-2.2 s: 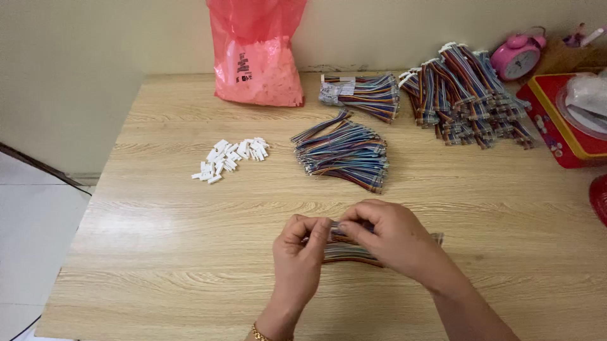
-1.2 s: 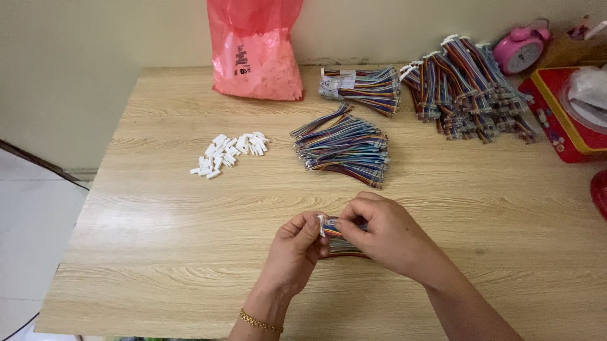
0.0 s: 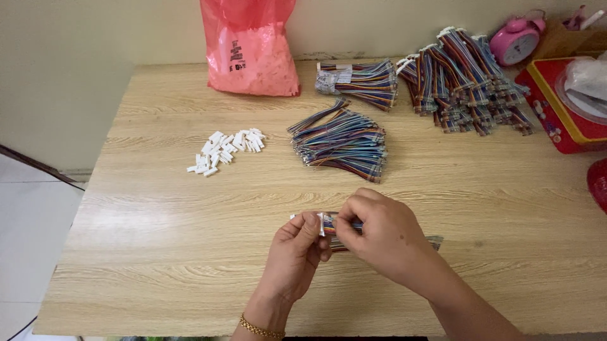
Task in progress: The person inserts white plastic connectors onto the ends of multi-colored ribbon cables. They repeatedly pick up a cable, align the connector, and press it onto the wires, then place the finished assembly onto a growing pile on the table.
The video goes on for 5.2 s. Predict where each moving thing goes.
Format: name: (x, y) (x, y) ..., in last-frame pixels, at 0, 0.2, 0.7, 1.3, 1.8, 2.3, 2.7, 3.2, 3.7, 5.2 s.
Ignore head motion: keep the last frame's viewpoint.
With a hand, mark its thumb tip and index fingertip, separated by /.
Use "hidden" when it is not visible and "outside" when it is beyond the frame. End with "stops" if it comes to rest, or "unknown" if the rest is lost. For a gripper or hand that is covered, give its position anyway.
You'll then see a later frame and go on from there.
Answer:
left hand: (310, 214)/(324, 221) (312, 215)/(325, 224) (311, 217)/(322, 224) (318, 220)/(328, 221) (320, 222)/(329, 223) (319, 222)/(328, 222) (321, 220)/(330, 223) (318, 219)/(329, 224) (319, 220)/(329, 221) (324, 224)/(329, 231)

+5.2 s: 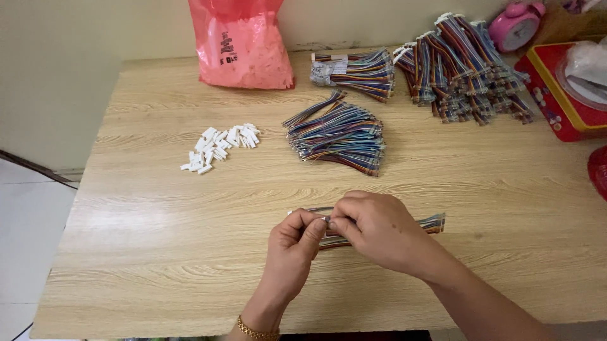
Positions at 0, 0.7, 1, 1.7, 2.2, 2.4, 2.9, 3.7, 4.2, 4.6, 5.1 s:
multicolored ribbon cable with white connector: (365, 225) (347, 206) (327, 199) stops
multicolored ribbon cable: (312, 109) (312, 109) (312, 109) (300, 110) (297, 169) (292, 196) (303, 193) (309, 207) (303, 206) (306, 197) (300, 191)
left hand: (322, 221)/(327, 229) (304, 212)/(308, 213) (294, 215)/(286, 206) (289, 226)/(286, 216) (310, 191)/(325, 189) (325, 194)/(338, 196) (330, 210)/(338, 199) (308, 203)/(318, 205) (242, 186)/(256, 185) (244, 190)/(266, 185) (295, 218)/(324, 214)
right hand: (333, 222)/(341, 223) (316, 206)/(321, 206) (346, 101)/(346, 99) (324, 105)/(335, 102) (350, 167)/(350, 162) (351, 207)/(350, 195) (344, 209)/(338, 207) (353, 228)/(354, 231) (349, 217)/(346, 218) (350, 210)/(350, 207) (357, 202)/(354, 194)

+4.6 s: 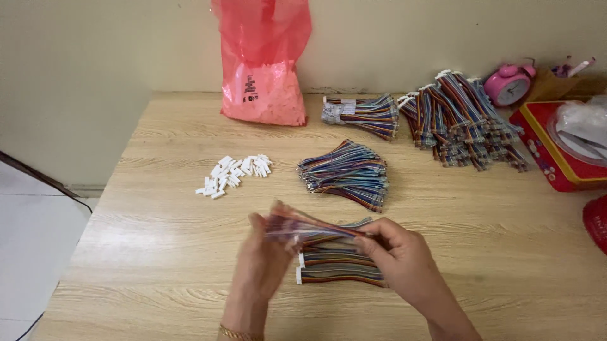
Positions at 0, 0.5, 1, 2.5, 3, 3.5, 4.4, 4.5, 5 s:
multicolored ribbon cable: (316, 228) (314, 224) (296, 237) (343, 231) (333, 237) (335, 241) (349, 249) (353, 250) (357, 250)
left hand: (258, 218)/(278, 215) (305, 249)/(332, 246) (322, 238)/(330, 244) (331, 242)/(338, 253) (348, 244)/(359, 253) (341, 244)/(353, 253) (324, 238)/(332, 237) (324, 240)/(333, 236) (328, 242)/(337, 241)
right hand: (357, 243)/(356, 241) (365, 237)/(363, 230) (356, 245)/(348, 230) (388, 243)/(383, 250) (379, 252)/(375, 257) (379, 254)/(377, 260) (346, 253)/(343, 240) (341, 247)/(338, 235) (340, 253)/(335, 254)

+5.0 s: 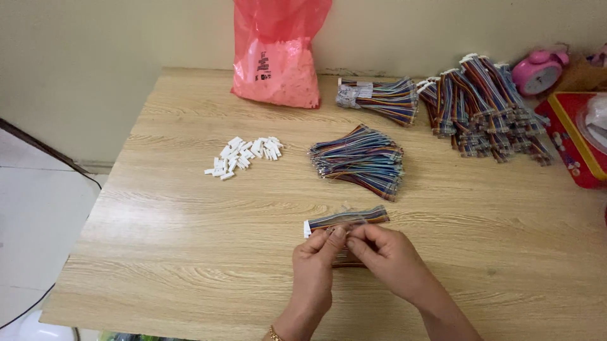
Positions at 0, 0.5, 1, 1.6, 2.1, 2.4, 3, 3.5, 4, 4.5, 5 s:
multicolored ribbon cable: (368, 241) (377, 248) (376, 249) (380, 249) (379, 250) (380, 249) (382, 246) (382, 253) (382, 253) (384, 250) (378, 245)
left hand: (338, 232)/(348, 230) (339, 239)/(344, 236) (338, 239)/(344, 242) (338, 240)/(345, 238) (338, 239)/(344, 239) (331, 239)/(339, 243) (334, 240)/(343, 245) (339, 243)/(342, 242) (335, 242)/(342, 242) (331, 237)/(345, 246) (332, 235)/(343, 239)
right hand: (351, 243)/(345, 243) (354, 244)/(356, 243) (356, 244)/(359, 248) (357, 246)/(356, 249) (357, 245)/(361, 246) (357, 245)/(361, 249) (361, 248)/(363, 254) (356, 249)/(361, 251) (358, 247)/(363, 248) (360, 252)/(371, 255) (354, 248)/(353, 243)

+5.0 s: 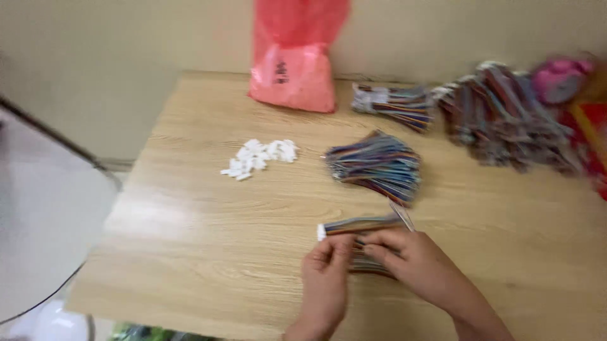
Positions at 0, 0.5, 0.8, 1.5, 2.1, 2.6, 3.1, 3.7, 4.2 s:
multicolored ribbon cable: (394, 250) (367, 235) (381, 233) (388, 243) (397, 249) (399, 255) (399, 262) (407, 271) (410, 272)
white plastic connector: (243, 176) (243, 176) (243, 176) (293, 208) (360, 250) (359, 257) (349, 250) (356, 252) (355, 254)
left hand: (347, 239)/(358, 243) (331, 228)/(338, 230) (251, 185)/(248, 179) (256, 187)/(256, 184) (350, 247)/(359, 247) (357, 263)/(363, 253) (342, 249)/(348, 235) (348, 251)/(359, 237) (349, 254)/(360, 240)
right hand: (369, 252)/(368, 247) (348, 237)/(344, 241) (355, 232)/(358, 240) (365, 238)/(361, 243) (376, 246)/(368, 248) (373, 250)/(368, 253) (375, 259)/(374, 266) (374, 267)/(381, 273) (376, 267)/(384, 274)

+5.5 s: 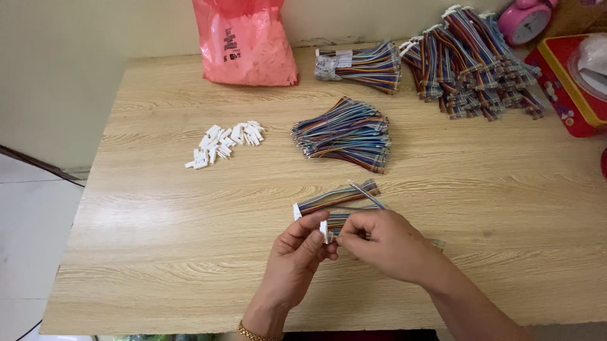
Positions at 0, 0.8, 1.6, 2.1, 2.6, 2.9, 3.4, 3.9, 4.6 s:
multicolored ribbon cable: (379, 238) (388, 239) (384, 238) (385, 238) (391, 241) (385, 241) (383, 239) (385, 238) (381, 235)
right hand: (342, 239)/(352, 249) (339, 242)/(352, 245) (344, 240)/(348, 245) (343, 243)/(349, 242) (339, 242)/(350, 244) (336, 241)/(347, 242) (337, 239)/(344, 244) (335, 238)/(342, 239) (339, 235)/(340, 240)

